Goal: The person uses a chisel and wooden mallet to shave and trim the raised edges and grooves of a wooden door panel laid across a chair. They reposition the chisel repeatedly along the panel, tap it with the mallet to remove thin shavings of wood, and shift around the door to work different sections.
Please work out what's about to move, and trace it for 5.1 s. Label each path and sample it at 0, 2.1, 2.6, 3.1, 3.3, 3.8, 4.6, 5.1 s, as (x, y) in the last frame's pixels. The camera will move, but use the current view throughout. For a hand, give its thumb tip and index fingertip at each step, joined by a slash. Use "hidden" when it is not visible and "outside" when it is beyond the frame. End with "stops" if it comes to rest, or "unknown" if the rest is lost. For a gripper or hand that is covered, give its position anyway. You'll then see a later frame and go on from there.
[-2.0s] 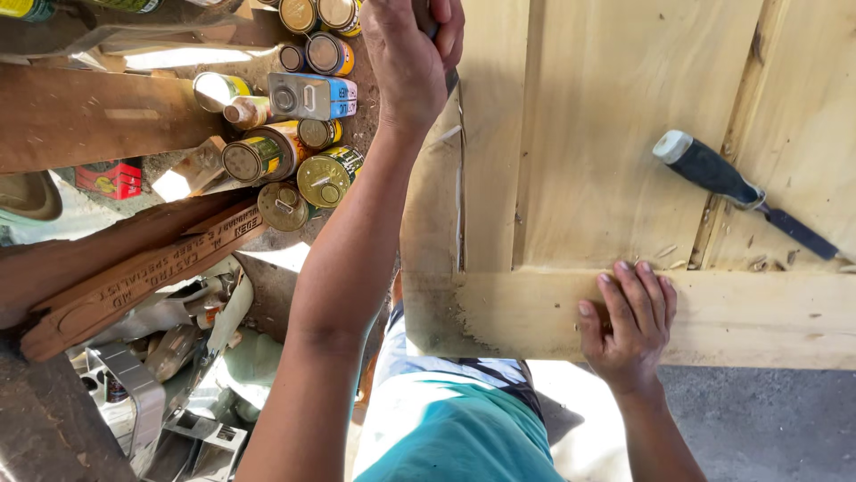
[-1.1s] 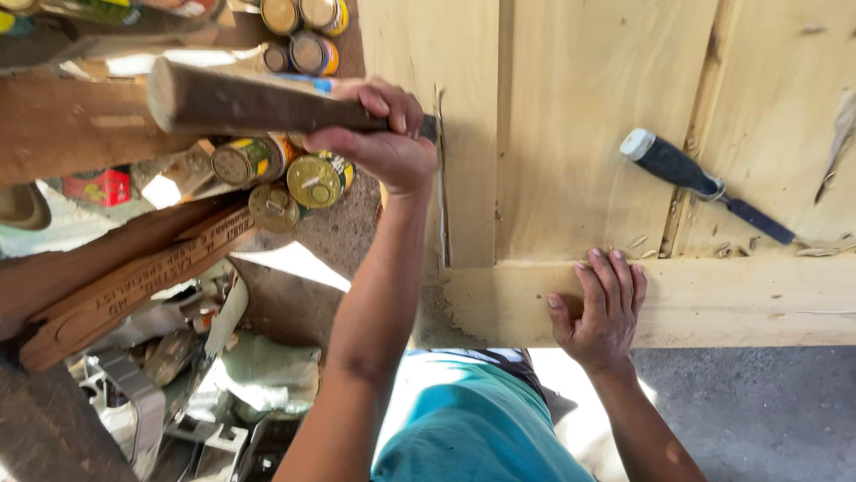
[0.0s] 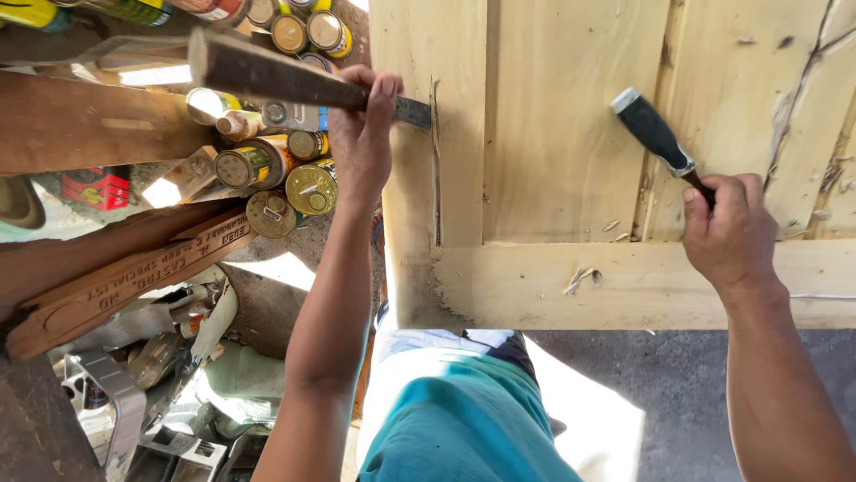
wide chisel with brown wooden handle: (328, 91) (356, 111) (359, 86) (309, 163) (445, 116) (524, 234) (455, 267) (427, 250)
narrow chisel with black handle and silver cap: (679, 162) (278, 79) outside outside (742, 9) (693, 161) (679, 158) (679, 158)
left hand: (384, 82)/(380, 83) (399, 92)/(393, 93) (406, 80)/(392, 83) (376, 156)/(370, 136) (446, 135)/(399, 94) (537, 253)/(524, 221) (463, 254)/(485, 244) (445, 235)/(452, 222)
right hand: (685, 190)/(699, 188) (352, 24)/outside outside outside (691, 115)/(689, 98) (668, 198)/(687, 184) (448, 307)/(473, 261) (418, 282)/(440, 241)

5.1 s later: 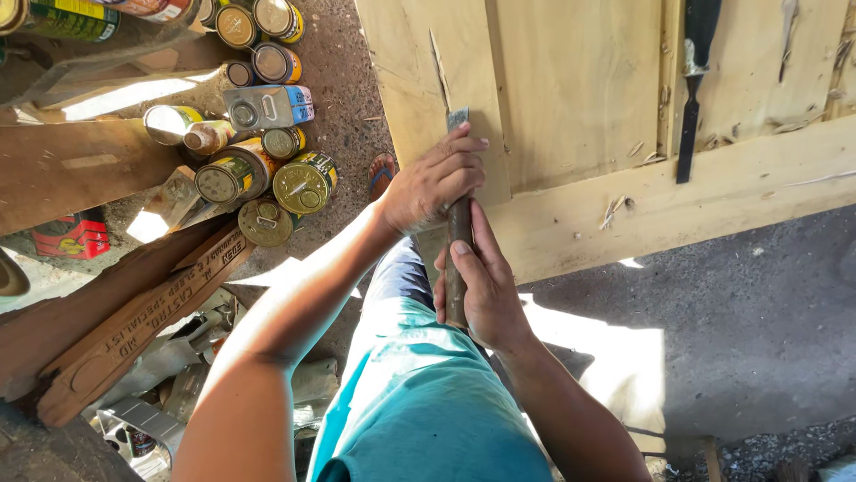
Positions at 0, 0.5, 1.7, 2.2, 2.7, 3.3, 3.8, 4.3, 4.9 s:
wide chisel with brown wooden handle: (459, 217) (456, 213) (476, 113) (481, 282) (574, 233) outside outside outside outside
narrow chisel with black handle and silver cap: (694, 67) (694, 67) (694, 67) (694, 67) (694, 67) (748, 36) outside outside outside
left hand: (472, 197)/(478, 182) (473, 185)/(478, 175) (474, 158)/(473, 100) (468, 310)/(518, 271) (582, 257)/(597, 221) outside outside outside outside
right hand: (461, 249)/(468, 205) (461, 244)/(468, 199) (489, 167)/(494, 117) (500, 326)/(497, 308) (682, 119)/(709, 112) (749, 60)/(746, 55) (772, 18)/outside outside outside

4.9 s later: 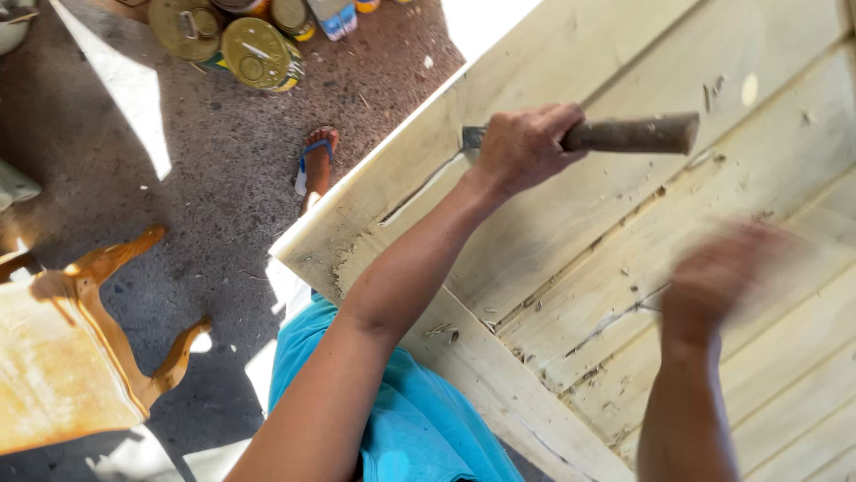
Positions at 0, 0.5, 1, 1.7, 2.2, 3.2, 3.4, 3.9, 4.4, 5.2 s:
wide chisel with brown wooden handle: (575, 137) (571, 165) (571, 161) (580, 133) (576, 131) (583, 127) (589, 103) (588, 103) (573, 143) (394, 144)
narrow chisel with black handle and silver cap: (787, 276) (771, 255) (751, 268) (798, 261) (787, 260) (767, 259) (793, 252) (730, 145) (720, 196) (625, 269)
left hand: (592, 139)/(571, 135) (592, 159)/(566, 158) (593, 159)/(565, 158) (602, 134)/(574, 127) (592, 129)/(569, 121) (603, 110)/(576, 118) (611, 97)/(583, 108) (609, 97)/(582, 103) (590, 136)/(568, 140) (409, 164)/(405, 129)
right hand: (682, 231)/(675, 240) (731, 286)/(704, 287) (716, 298)/(690, 295) (779, 321)/(744, 306) (686, 223)/(687, 221) (702, 288)/(705, 280) (723, 286)/(727, 279) (717, 208)/(722, 207) (685, 237)/(688, 234) (600, 291)/(609, 290)

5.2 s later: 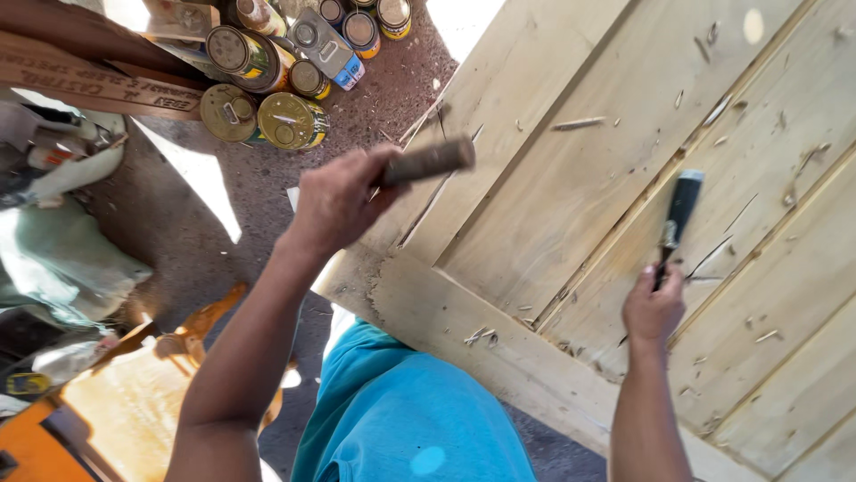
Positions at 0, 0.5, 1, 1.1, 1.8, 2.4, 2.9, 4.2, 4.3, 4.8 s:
wide chisel with brown wooden handle: (388, 171) (408, 110) (370, 122) (390, 152) (472, 251) (476, 245) (463, 230) (559, 187) (516, 220) (466, 244)
narrow chisel with black handle and silver cap: (669, 238) (636, 246) (704, 277) (529, 302) stops
left hand: (406, 186)/(394, 157) (428, 125)/(411, 113) (391, 148)/(384, 133) (402, 174)/(400, 159) (453, 233)/(476, 219) (465, 241)/(480, 209) (462, 228)/(475, 205) (440, 162)/(407, 115) (418, 96)/(414, 83) (448, 225)/(461, 197)
right hand: (650, 267)/(660, 264) (613, 274)/(622, 272) (637, 281)/(657, 275) (618, 276)/(624, 266) (490, 303)/(492, 263) (497, 293)/(494, 253) (475, 270)/(477, 233) (547, 247)/(559, 205) (520, 277)/(536, 230) (469, 296)/(483, 255)

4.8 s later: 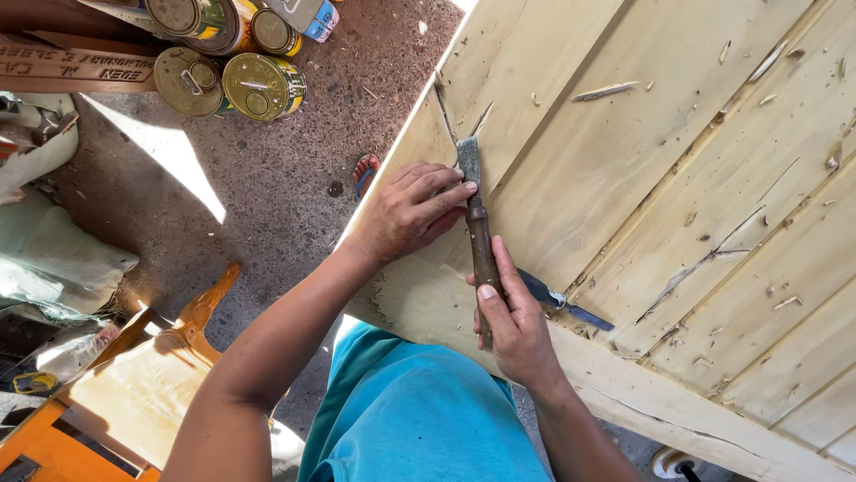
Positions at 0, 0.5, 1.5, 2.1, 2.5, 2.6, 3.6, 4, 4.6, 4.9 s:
wide chisel with brown wooden handle: (479, 234) (455, 198) (454, 203) (506, 176) (437, 194) (471, 212) (346, 116) (349, 115) (376, 123) (359, 110)
narrow chisel with black handle and silver cap: (555, 300) (555, 300) (555, 300) (555, 300) (555, 300) (557, 299) (661, 180) (605, 154) (468, 143) (410, 139)
left hand: (457, 213)/(471, 184) (447, 198)/(449, 146) (450, 191)/(456, 147) (455, 221)/(458, 187) (456, 207)/(422, 144) (493, 229)/(472, 189) (415, 122)/(388, 103) (422, 115)/(395, 95) (436, 114)/(413, 100) (443, 109)/(414, 89)
right hand: (485, 291)/(497, 243) (451, 252)/(468, 202) (449, 247)/(470, 196) (514, 229)/(517, 188) (543, 318)/(562, 285) (537, 322)/(554, 289) (615, 185)/(629, 157) (545, 145)/(566, 89) (467, 21)/outside (446, 94)/(444, 58)

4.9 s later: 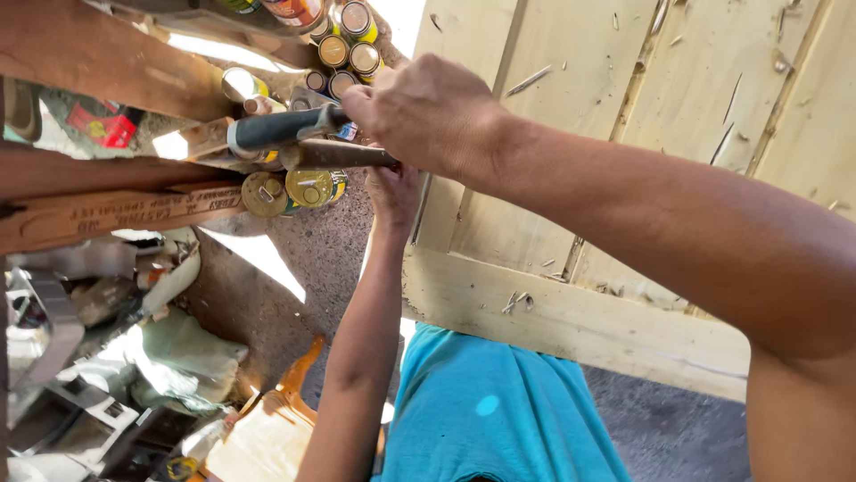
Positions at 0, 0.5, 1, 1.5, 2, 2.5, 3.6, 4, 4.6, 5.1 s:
wide chisel with brown wooden handle: (354, 155) (333, 179) (378, 189) (430, 200) (442, 256) (452, 313) (423, 268) (420, 227) (432, 258) (430, 246)
narrow chisel with black handle and silver cap: (328, 118) (174, 110) (361, 149) (604, 193) (577, 281) stops
left hand: (414, 137)/(389, 130) (425, 161)/(396, 137) (420, 174)/(420, 178) (435, 215)/(412, 185) (440, 267)/(437, 250) (428, 302)/(456, 290) (405, 229)/(426, 210) (405, 211)/(423, 191) (413, 224)/(431, 206) (410, 216)/(428, 196)
right hand: (374, 106)/(365, 86) (310, 108)/(281, 77) (391, 122)/(386, 109) (597, 221)/(599, 213) (628, 242)/(655, 229) (468, 360)/(463, 316) (424, 310)/(433, 275) (421, 269)/(433, 232) (438, 285)/(443, 251) (435, 284)/(441, 250)

